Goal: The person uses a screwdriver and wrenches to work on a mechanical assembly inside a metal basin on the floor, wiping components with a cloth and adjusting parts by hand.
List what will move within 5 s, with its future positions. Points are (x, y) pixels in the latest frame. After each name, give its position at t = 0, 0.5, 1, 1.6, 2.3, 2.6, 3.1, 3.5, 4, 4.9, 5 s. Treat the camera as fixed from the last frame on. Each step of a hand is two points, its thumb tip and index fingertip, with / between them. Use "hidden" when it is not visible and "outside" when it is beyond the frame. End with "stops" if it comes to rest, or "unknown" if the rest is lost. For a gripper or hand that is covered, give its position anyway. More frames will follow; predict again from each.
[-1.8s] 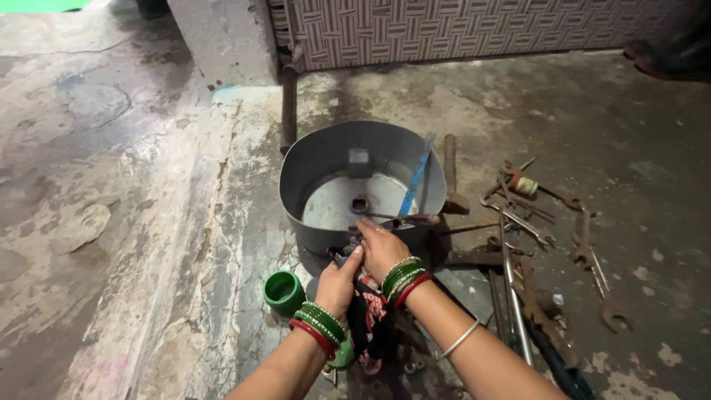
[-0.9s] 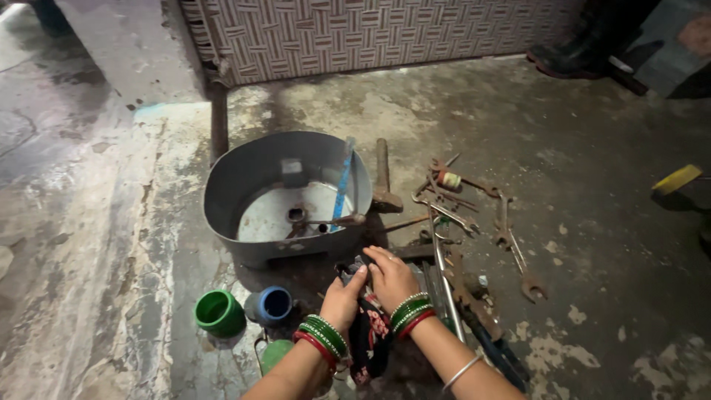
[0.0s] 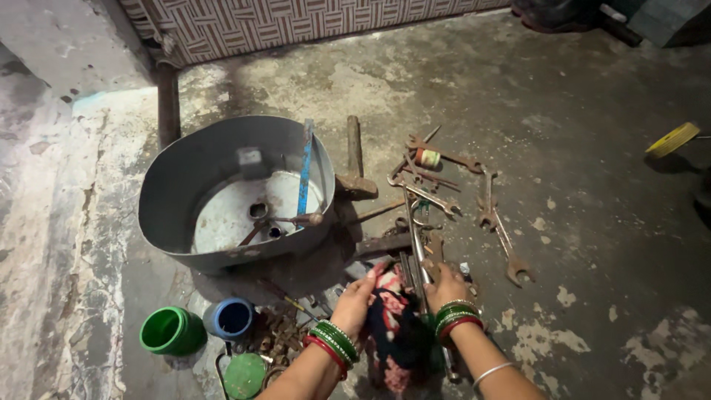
black cloth with red and pink print: (394, 329) (378, 315) (313, 270) (245, 301) (236, 303) (180, 301) (208, 315) (206, 310) (214, 298) (206, 298) (205, 298)
flat rusty open-ended wrench: (437, 260) (438, 271) (353, 228) (198, 248) (178, 320) (168, 358) (185, 373) (187, 385) (188, 365) (191, 385) (191, 396)
left hand: (371, 274)/(382, 282) (358, 281)/(370, 264) (281, 245)/(297, 223) (233, 265)/(224, 243) (241, 290)/(231, 274) (156, 257)/(162, 254) (181, 274)/(184, 254) (172, 280)/(181, 270) (169, 277)/(180, 271) (190, 277)/(177, 262) (172, 268)/(172, 261)
right hand: (427, 286)/(442, 263) (437, 277)/(430, 271) (375, 237)/(365, 229) (272, 283)/(265, 275) (260, 309)/(261, 321) (235, 343)/(247, 343) (220, 367)/(253, 342) (227, 369)/(253, 342) (246, 361)/(259, 334) (263, 367)/(253, 342) (255, 377)/(245, 348)

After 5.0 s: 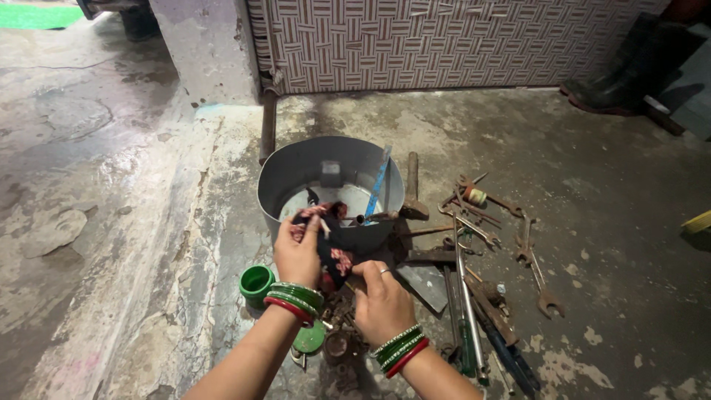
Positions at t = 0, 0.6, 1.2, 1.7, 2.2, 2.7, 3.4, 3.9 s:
black cloth with red and pink print: (327, 242) (292, 241) (262, 227) (348, 263) (370, 310) (372, 307) (363, 308) (369, 311)
flat rusty open-ended wrench: (347, 272) (340, 265) (362, 255) (352, 254) (376, 263) (389, 257) (404, 257) (405, 258)
left hand: (315, 217)/(309, 215) (258, 233)/(295, 221) (218, 215)/(244, 193) (334, 231)/(337, 231) (388, 276)/(381, 263) (392, 282)/(391, 276) (381, 285)/(379, 272) (381, 279)/(386, 276)
right hand: (360, 292)/(359, 270) (354, 292)/(357, 267) (375, 283)/(376, 259) (356, 310)/(360, 265) (381, 248)/(374, 250) (399, 240)/(390, 242) (438, 218)/(429, 222) (424, 230)/(418, 222)

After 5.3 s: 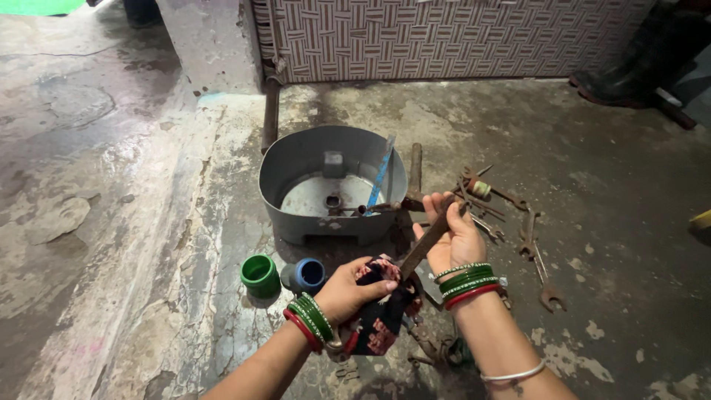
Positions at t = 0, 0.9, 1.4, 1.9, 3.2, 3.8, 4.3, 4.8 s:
black cloth with red and pink print: (380, 310) (339, 232) (371, 248) (334, 227) (335, 233) (340, 237) (363, 236) (361, 241)
flat rusty open-ended wrench: (424, 243) (381, 250) (360, 225) (362, 259) (363, 259) (365, 263) (361, 249) (359, 242)
left hand: (393, 283)/(394, 272) (324, 205)/(326, 204) (353, 222)/(349, 214) (314, 205)/(325, 210) (314, 211)/(319, 212) (326, 212)/(329, 210) (351, 221)/(354, 212) (349, 221)/(356, 220)
right hand: (455, 204)/(449, 198) (402, 277)/(399, 274) (378, 272)/(369, 263) (365, 278)/(363, 271) (373, 274)/(375, 257) (378, 253)/(379, 282) (376, 259)/(387, 287) (372, 261)/(364, 289)

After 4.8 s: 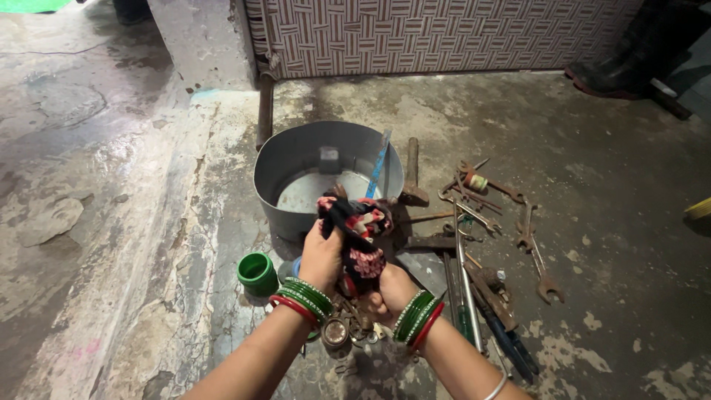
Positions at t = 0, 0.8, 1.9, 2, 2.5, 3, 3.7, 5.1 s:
black cloth with red and pink print: (355, 238) (349, 242) (323, 223) (338, 228) (341, 226) (371, 241) (331, 231) (342, 215)
flat rusty open-ended wrench: (353, 239) (358, 257) (364, 239) (366, 244) (365, 250) (374, 237) (371, 260) (373, 248)
left hand: (343, 218)/(350, 216) (335, 222)/(341, 219) (307, 201)/(327, 189) (324, 199)/(331, 189) (325, 201)/(329, 192) (361, 230)/(365, 222) (306, 214)/(309, 205) (361, 221)/(351, 219)
right hand: (367, 258)/(359, 286) (369, 249)/(369, 289) (385, 240)/(376, 262) (380, 243)/(376, 267) (373, 245)/(380, 273) (382, 249)/(370, 258) (378, 244)/(371, 252) (424, 227)/(374, 243)

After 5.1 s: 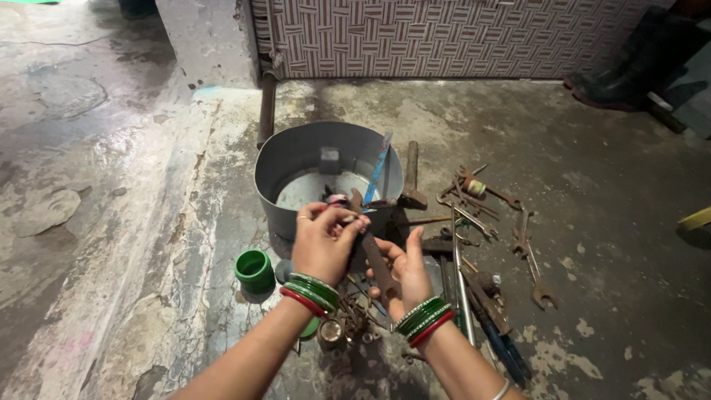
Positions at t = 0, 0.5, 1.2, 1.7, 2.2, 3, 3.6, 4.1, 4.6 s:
black cloth with red and pink print: (342, 216) (360, 232) (376, 283) (378, 248) (370, 287) (361, 295) (360, 291) (359, 272) (347, 268)
flat rusty open-ended wrench: (372, 249) (381, 240) (417, 230) (421, 229) (417, 235) (408, 236) (404, 238) (395, 205) (332, 193)
left hand: (361, 223)/(351, 220) (382, 243)/(371, 238) (380, 251)/(379, 253) (391, 259)/(382, 222) (382, 258)/(372, 252) (373, 264)/(376, 251) (376, 262)/(377, 250) (362, 237)/(366, 229) (344, 232)/(348, 225)
right hand: (423, 230)/(372, 245) (436, 225)/(386, 239) (423, 229)/(414, 221) (413, 234)/(412, 228) (409, 239)/(409, 235) (407, 237)/(404, 231) (401, 241)/(397, 234) (391, 208)/(387, 197) (343, 207)/(335, 192)

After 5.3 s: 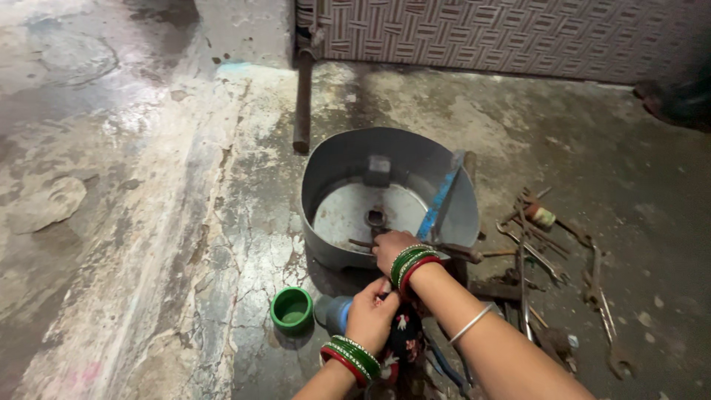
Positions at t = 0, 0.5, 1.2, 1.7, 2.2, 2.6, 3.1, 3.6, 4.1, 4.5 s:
black cloth with red and pink print: (403, 339) (413, 370) outside outside (474, 393) (470, 393) (501, 358) (489, 317) (471, 321) (464, 312)
long L-shaped socket wrench: hidden hidden (516, 345) (516, 345) (512, 344) (532, 365) (535, 302) (488, 288) (470, 290) (462, 293)
left hand: (397, 293)/(398, 291) (409, 308)/(412, 300) (461, 363)/(459, 359) (479, 379)/(460, 358) (468, 343)/(475, 352) (458, 336)/(470, 350) (488, 301)/(506, 314) (498, 282)/(495, 281) (473, 297)/(463, 304) (467, 278)/(465, 280)
right hand: (375, 249)/(381, 248) (389, 279)/(391, 257) (482, 366)/(499, 349) (505, 399)/(517, 381) (509, 364)/(509, 376) (548, 355)/(550, 372) (547, 379)/(516, 381) (507, 398)/(482, 398) (498, 394)/(476, 397) outside

